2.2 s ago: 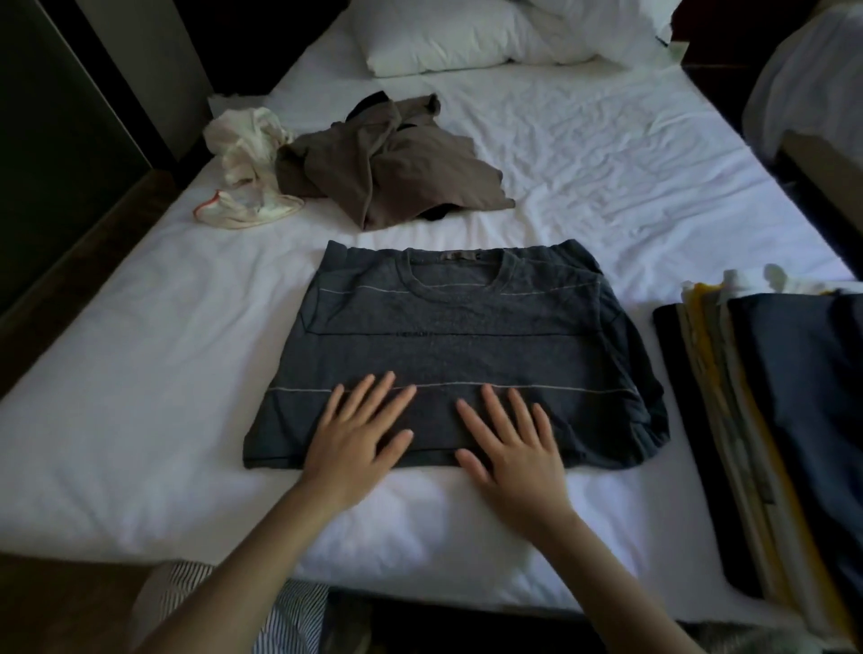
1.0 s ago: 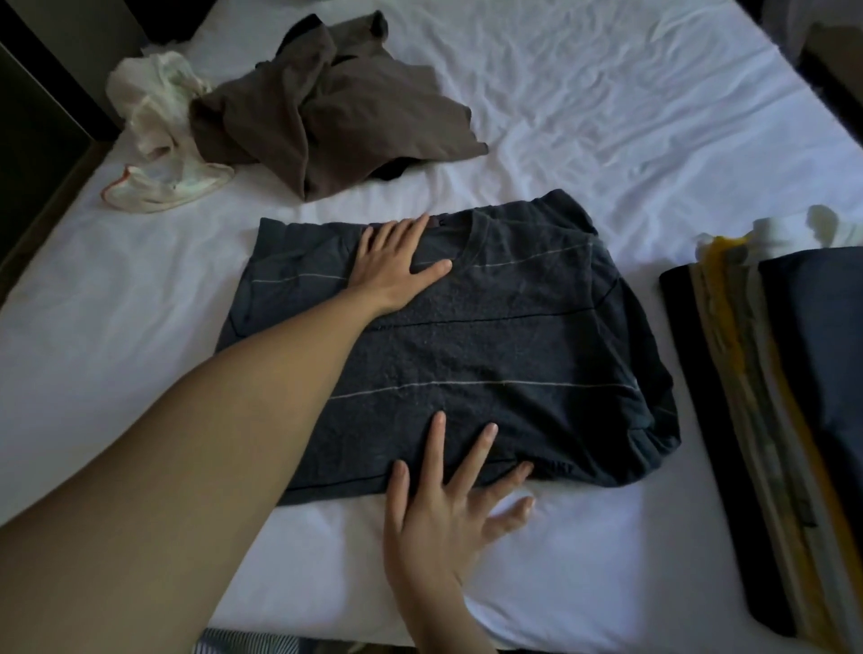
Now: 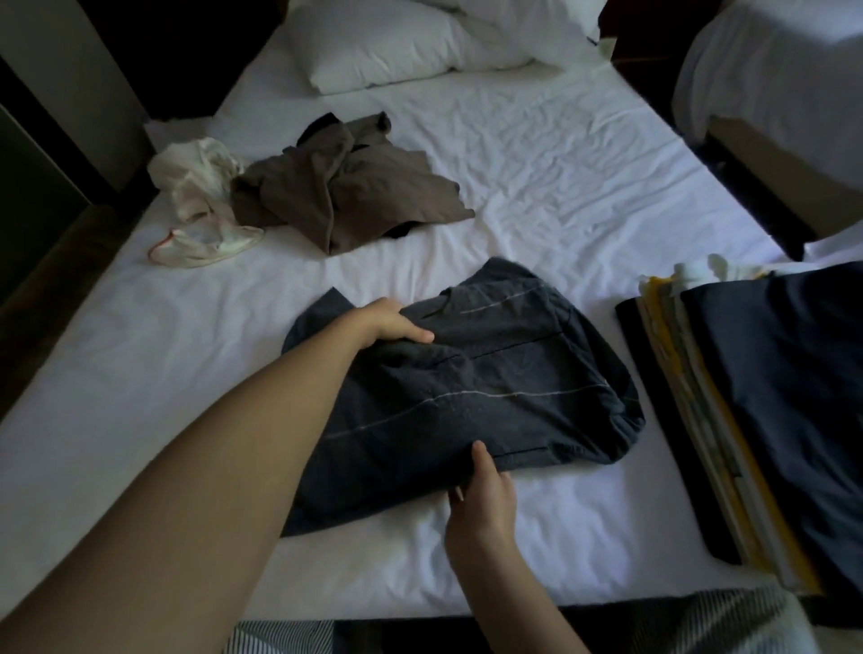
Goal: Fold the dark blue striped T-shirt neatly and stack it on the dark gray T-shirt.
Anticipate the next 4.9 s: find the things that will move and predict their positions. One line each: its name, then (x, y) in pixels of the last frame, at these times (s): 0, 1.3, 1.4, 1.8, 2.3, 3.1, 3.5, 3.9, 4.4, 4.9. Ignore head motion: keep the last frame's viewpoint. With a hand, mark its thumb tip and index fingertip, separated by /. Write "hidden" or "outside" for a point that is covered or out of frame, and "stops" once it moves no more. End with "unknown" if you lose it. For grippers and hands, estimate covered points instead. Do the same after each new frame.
dark blue striped T-shirt: (452, 391) (428, 421) (426, 423) (438, 482) (442, 486) (442, 483) (440, 479) (437, 485) (434, 477) (434, 477)
left hand: (436, 338)/(412, 326) (368, 509)/(337, 479) (366, 496)/(342, 470) (323, 542)/(313, 531) (342, 453)/(339, 450) (373, 391)/(364, 394) (348, 374)/(347, 405) (376, 398)/(364, 369) (402, 461)/(382, 410) (433, 443)/(417, 394)
right hand: (468, 443)/(462, 447) (554, 486)/(545, 467) (546, 471)/(541, 453) (572, 516)/(574, 527) (551, 428)/(545, 428) (522, 379)/(551, 399) (524, 363)/(539, 397) (495, 371)/(492, 361) (471, 446)/(475, 397) (511, 417)/(497, 380)

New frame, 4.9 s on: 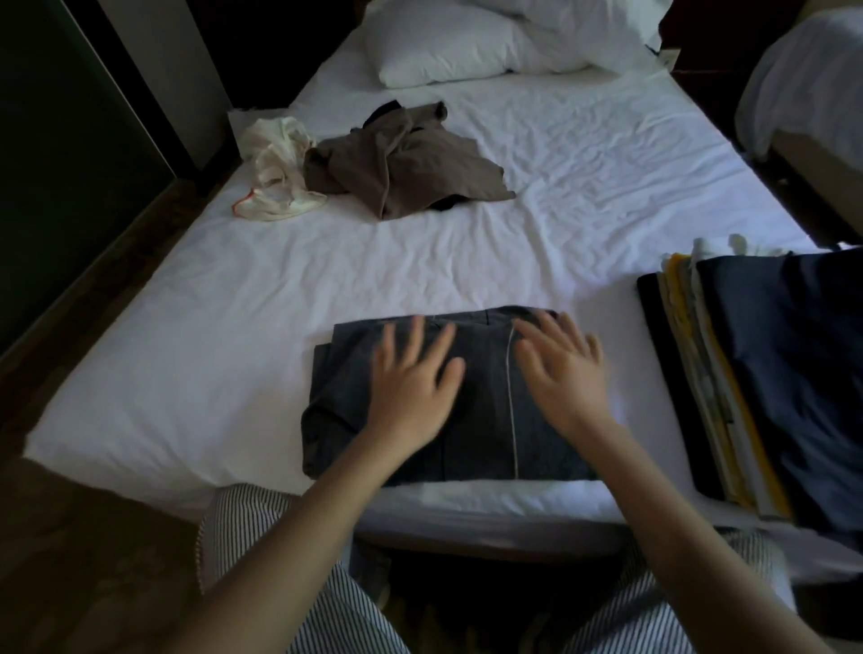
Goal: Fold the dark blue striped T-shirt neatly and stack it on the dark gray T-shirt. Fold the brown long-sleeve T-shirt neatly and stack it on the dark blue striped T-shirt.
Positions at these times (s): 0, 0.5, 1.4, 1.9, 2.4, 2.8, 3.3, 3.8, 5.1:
dark blue striped T-shirt: (456, 401) (456, 401) (463, 391) (552, 323) (751, 332) (741, 398) (815, 372) stops
left hand: (456, 352)/(446, 316) (398, 386)/(389, 352) (390, 363)/(387, 358) (522, 232)/(508, 210) (833, 160)/(845, 143) (793, 253)/(787, 205) outside outside (413, 245)/(393, 227)
right hand: (524, 333)/(516, 310) (518, 378)/(516, 351) (560, 362)/(549, 363) (727, 331)/(690, 317) outside outside outside outside (500, 264)/(488, 243)

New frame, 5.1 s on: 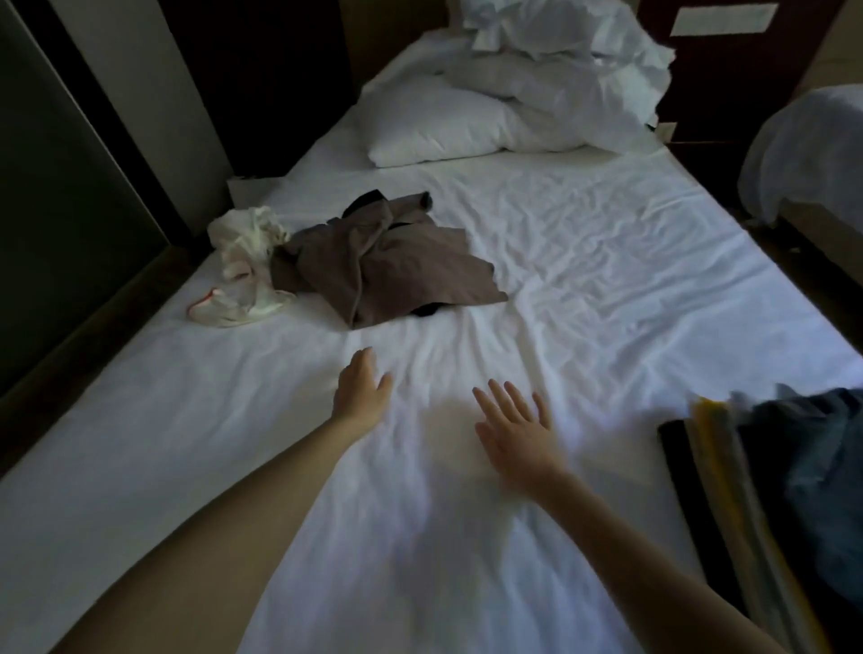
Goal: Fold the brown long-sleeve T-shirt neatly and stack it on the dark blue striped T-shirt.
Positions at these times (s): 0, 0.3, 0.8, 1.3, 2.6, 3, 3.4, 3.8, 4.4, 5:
brown long-sleeve T-shirt: (384, 263) (387, 263) (387, 277) (376, 343) (426, 461) (412, 488) (407, 507) (406, 509) (401, 492) (403, 508)
left hand: (387, 370)/(365, 345) (358, 315)/(335, 320) (390, 376)/(389, 387) (421, 558)/(412, 577) (470, 552)/(471, 547) (324, 440)/(358, 436) (306, 415)/(298, 435) (447, 473)/(451, 454) (390, 324)/(402, 320) (355, 528)/(356, 513)
right hand: (486, 422)/(475, 377) (472, 417)/(474, 391) (475, 415)/(477, 389) (430, 463)/(466, 449) (569, 557)/(553, 553) (573, 391)/(564, 397) (585, 428)/(568, 450) (611, 506)/(597, 483) (502, 434)/(559, 342) (553, 480)/(571, 491)

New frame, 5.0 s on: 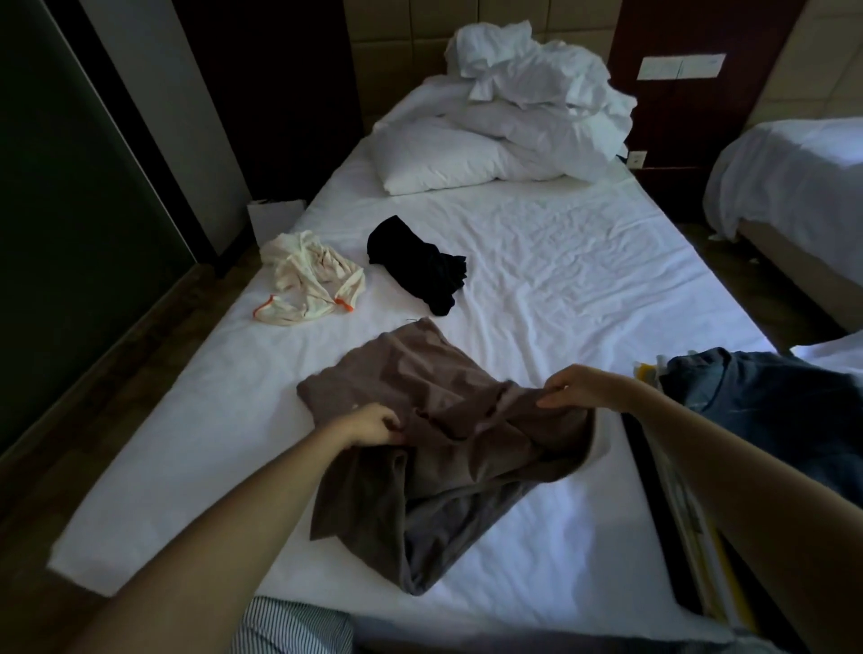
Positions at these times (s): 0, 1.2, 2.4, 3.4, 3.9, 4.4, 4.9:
brown long-sleeve T-shirt: (434, 438) (452, 455) (447, 401) (453, 426) (443, 431) stops
left hand: (407, 442)/(404, 438) (355, 425)/(355, 428) (367, 506)/(380, 500) (299, 455)/(296, 409) (246, 459)/(220, 426) (247, 397)/(251, 389) (167, 417)/(195, 419)
right hand: (533, 404)/(544, 407) (578, 377)/(579, 378) (573, 481)/(577, 483) (325, 574)/(323, 496) (317, 575)/(331, 552) (317, 522)/(299, 506) (322, 520)/(313, 536)

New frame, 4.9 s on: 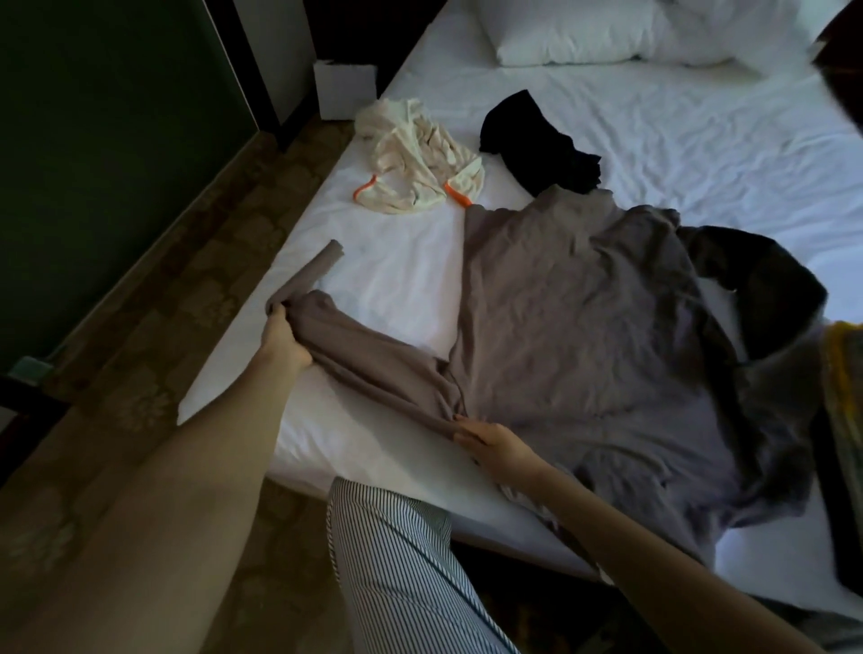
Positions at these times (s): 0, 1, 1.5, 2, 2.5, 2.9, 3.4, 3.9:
brown long-sleeve T-shirt: (587, 357) (620, 367) (608, 368) (595, 373) (598, 355) (602, 361) (632, 354) (614, 358)
left hand: (285, 300)/(307, 306) (534, 354)/(520, 331) (506, 384)/(506, 350) (608, 327)/(616, 301) (576, 276)/(574, 249) (593, 274)/(589, 251) (834, 288)/(796, 298) (824, 333)/(796, 328)
right hand: (455, 433)/(447, 447) (540, 433)/(534, 434) (520, 451)/(510, 453) (636, 314)/(634, 310) (631, 259)/(633, 230) (643, 310)/(649, 283) (700, 419)/(684, 388) (726, 442)/(740, 387)

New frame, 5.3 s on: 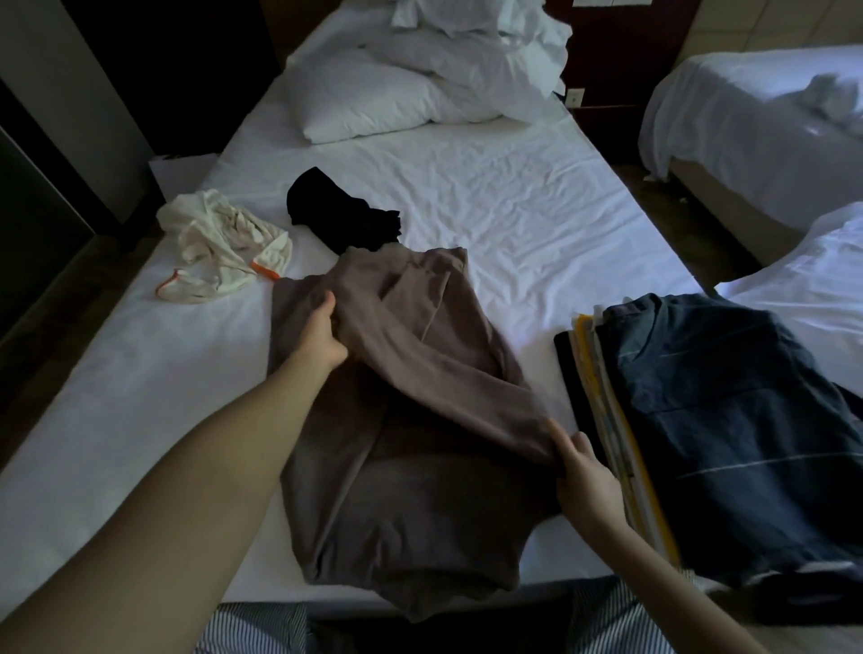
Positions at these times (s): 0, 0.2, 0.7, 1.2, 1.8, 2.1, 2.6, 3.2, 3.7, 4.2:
brown long-sleeve T-shirt: (411, 418) (411, 422) (407, 418) (406, 423) (405, 431) (406, 430) (408, 442) (404, 416) stops
left hand: (338, 288)/(361, 296) (324, 313)/(343, 312) (323, 428)/(314, 412) (362, 591)/(358, 590) (394, 636)/(373, 584) (400, 631)/(393, 622) outside (358, 509)/(360, 520) (362, 533)/(356, 529) (354, 534)/(349, 532)
right hand: (563, 472)/(545, 413) (558, 497)/(543, 444) (539, 479)/(533, 451) (490, 559)/(513, 536) (495, 601)/(526, 546) (512, 597)/(510, 580) (533, 615)/(519, 612) (484, 470)/(489, 489) (507, 500)/(512, 513) (499, 499)/(507, 511)

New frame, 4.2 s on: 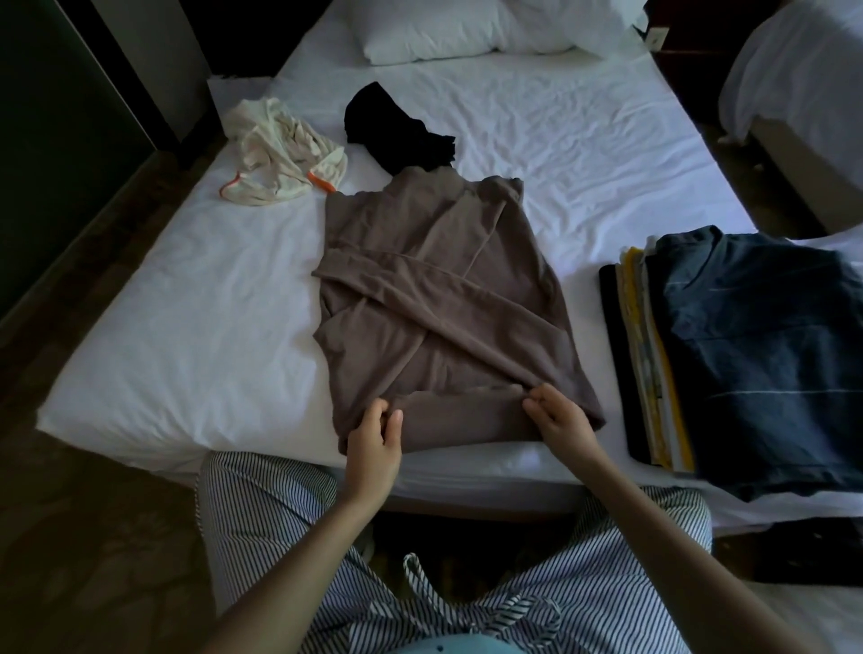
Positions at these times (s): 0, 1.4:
left hand: (391, 410)/(387, 410) (356, 468)/(402, 442)
right hand: (526, 402)/(533, 412) (553, 459)/(519, 429)

